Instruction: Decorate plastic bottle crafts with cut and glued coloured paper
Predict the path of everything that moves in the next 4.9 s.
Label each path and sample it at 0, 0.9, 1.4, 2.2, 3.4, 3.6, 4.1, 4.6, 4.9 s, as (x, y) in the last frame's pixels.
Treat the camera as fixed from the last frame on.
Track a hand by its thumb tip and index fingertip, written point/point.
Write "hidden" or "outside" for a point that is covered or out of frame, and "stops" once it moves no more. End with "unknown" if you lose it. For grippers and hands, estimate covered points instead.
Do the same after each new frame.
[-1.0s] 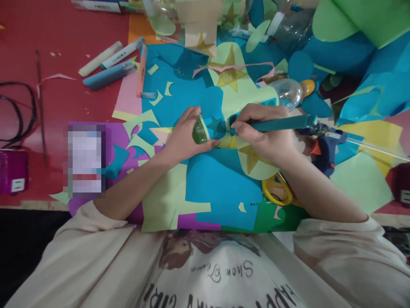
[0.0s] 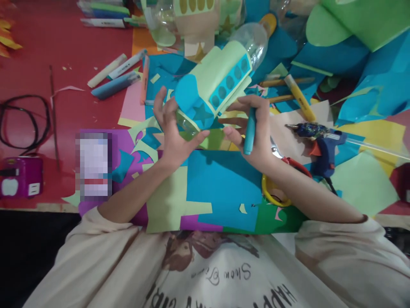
plastic bottle airplane with green paper wings and blue tail: (221, 79) (205, 100) (198, 110) (195, 127) stops
teal marker pen: (250, 131) (256, 122) (258, 118) hidden (296, 141) (276, 149) (263, 151) (270, 152) (276, 153)
left hand: (204, 138)/(178, 99) (206, 168)/(221, 146) (129, 93)/(144, 74) (216, 145)/(222, 131) (212, 143)/(223, 129) stops

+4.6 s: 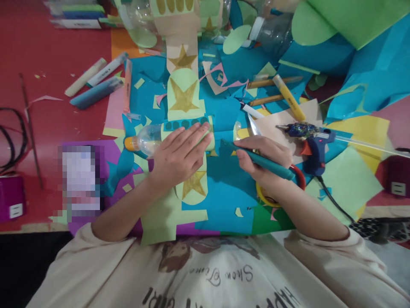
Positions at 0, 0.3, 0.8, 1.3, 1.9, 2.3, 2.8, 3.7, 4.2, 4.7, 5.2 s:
teal marker pen: (261, 161) (267, 161) (289, 160) (271, 154) (270, 155) (264, 161) (248, 169) (262, 160) (259, 164) (257, 167) (253, 170)
right hand: (235, 153)/(230, 153) (239, 152)/(236, 152) (259, 147)/(253, 146) (244, 146)/(245, 144) (245, 146)/(246, 144) (239, 153)/(240, 153) (227, 161)/(227, 161) (235, 152)/(236, 151) (235, 154)/(234, 154) (233, 157)/(232, 157) (228, 162)/(229, 163)

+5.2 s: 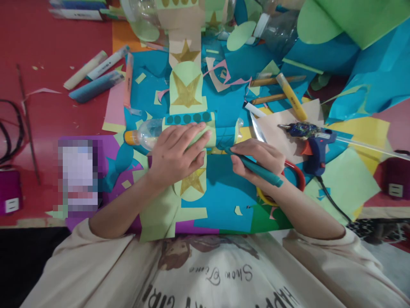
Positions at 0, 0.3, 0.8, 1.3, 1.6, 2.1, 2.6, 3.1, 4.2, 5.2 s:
teal marker pen: (254, 168) (250, 168) (266, 158) (264, 157) (266, 159) (269, 163) (289, 174) (254, 161) (260, 165) (289, 161)
left hand: (204, 153)/(215, 136) (206, 153)/(214, 136) (203, 151)/(215, 138) (202, 151)/(215, 136) (202, 149)/(215, 134) (203, 148)/(217, 127) (202, 149)/(215, 130) (205, 150)/(217, 136) (203, 149)/(213, 132) (204, 149)/(216, 133)
right hand: (229, 160)/(230, 161) (227, 159)/(228, 162) (239, 149)/(239, 146) (239, 150)/(240, 146) (240, 149)/(242, 150) (242, 150)/(244, 157) (258, 159)/(256, 162) (231, 156)/(230, 153) (234, 154)/(236, 156) (264, 153)/(248, 146)

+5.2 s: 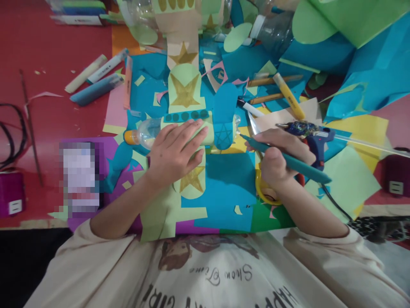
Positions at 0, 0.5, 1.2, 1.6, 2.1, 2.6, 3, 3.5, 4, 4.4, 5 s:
teal marker pen: (286, 159) (263, 157) (262, 158) (263, 158) (266, 160) (268, 161) (268, 161) (269, 162) (270, 160) stops
left hand: (203, 149)/(214, 133) (205, 150)/(209, 140) (203, 152)/(215, 142) (204, 151)/(214, 142) (203, 151)/(215, 141) (201, 152)/(214, 140) (200, 152)/(215, 140) (202, 151)/(214, 140) (202, 150)/(214, 140) (202, 149)/(213, 140) (203, 149)/(211, 137)
right hand: (261, 152)/(246, 145) (234, 146)/(233, 145) (234, 147)/(234, 148) (233, 149)/(233, 149) (234, 150)/(235, 150) (236, 150)/(237, 152) (236, 150)/(238, 153) (237, 149)/(240, 153) (238, 148)/(241, 152) (240, 147)/(241, 151) (243, 147)/(246, 144)

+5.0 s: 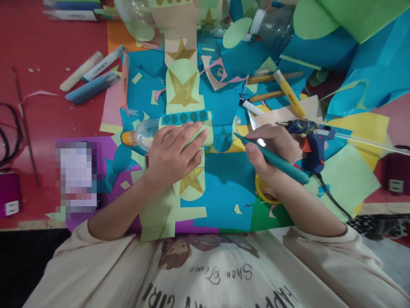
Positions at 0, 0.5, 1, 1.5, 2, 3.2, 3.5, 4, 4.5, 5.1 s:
teal marker pen: (272, 157) (257, 157) (258, 157) (258, 157) (258, 160) stops
right hand: (243, 146)/(245, 143) (230, 148)/(231, 147) (232, 148)/(233, 146) (232, 148)/(233, 147) (230, 151)/(231, 151) (228, 151)/(230, 151) (228, 152)/(230, 151) (230, 152)/(232, 153) (231, 151)/(233, 151) (231, 151)/(230, 150)

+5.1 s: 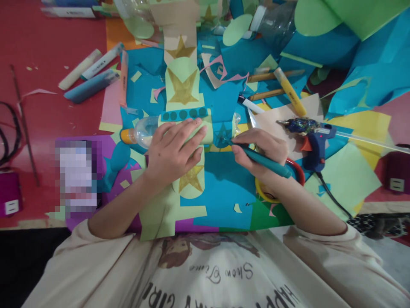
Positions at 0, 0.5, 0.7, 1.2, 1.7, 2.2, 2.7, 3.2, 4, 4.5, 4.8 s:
teal marker pen: (259, 158) (260, 157) (260, 157) (260, 157) (260, 158) (262, 159) (263, 158) (263, 159) (255, 157) (250, 157) (251, 156)

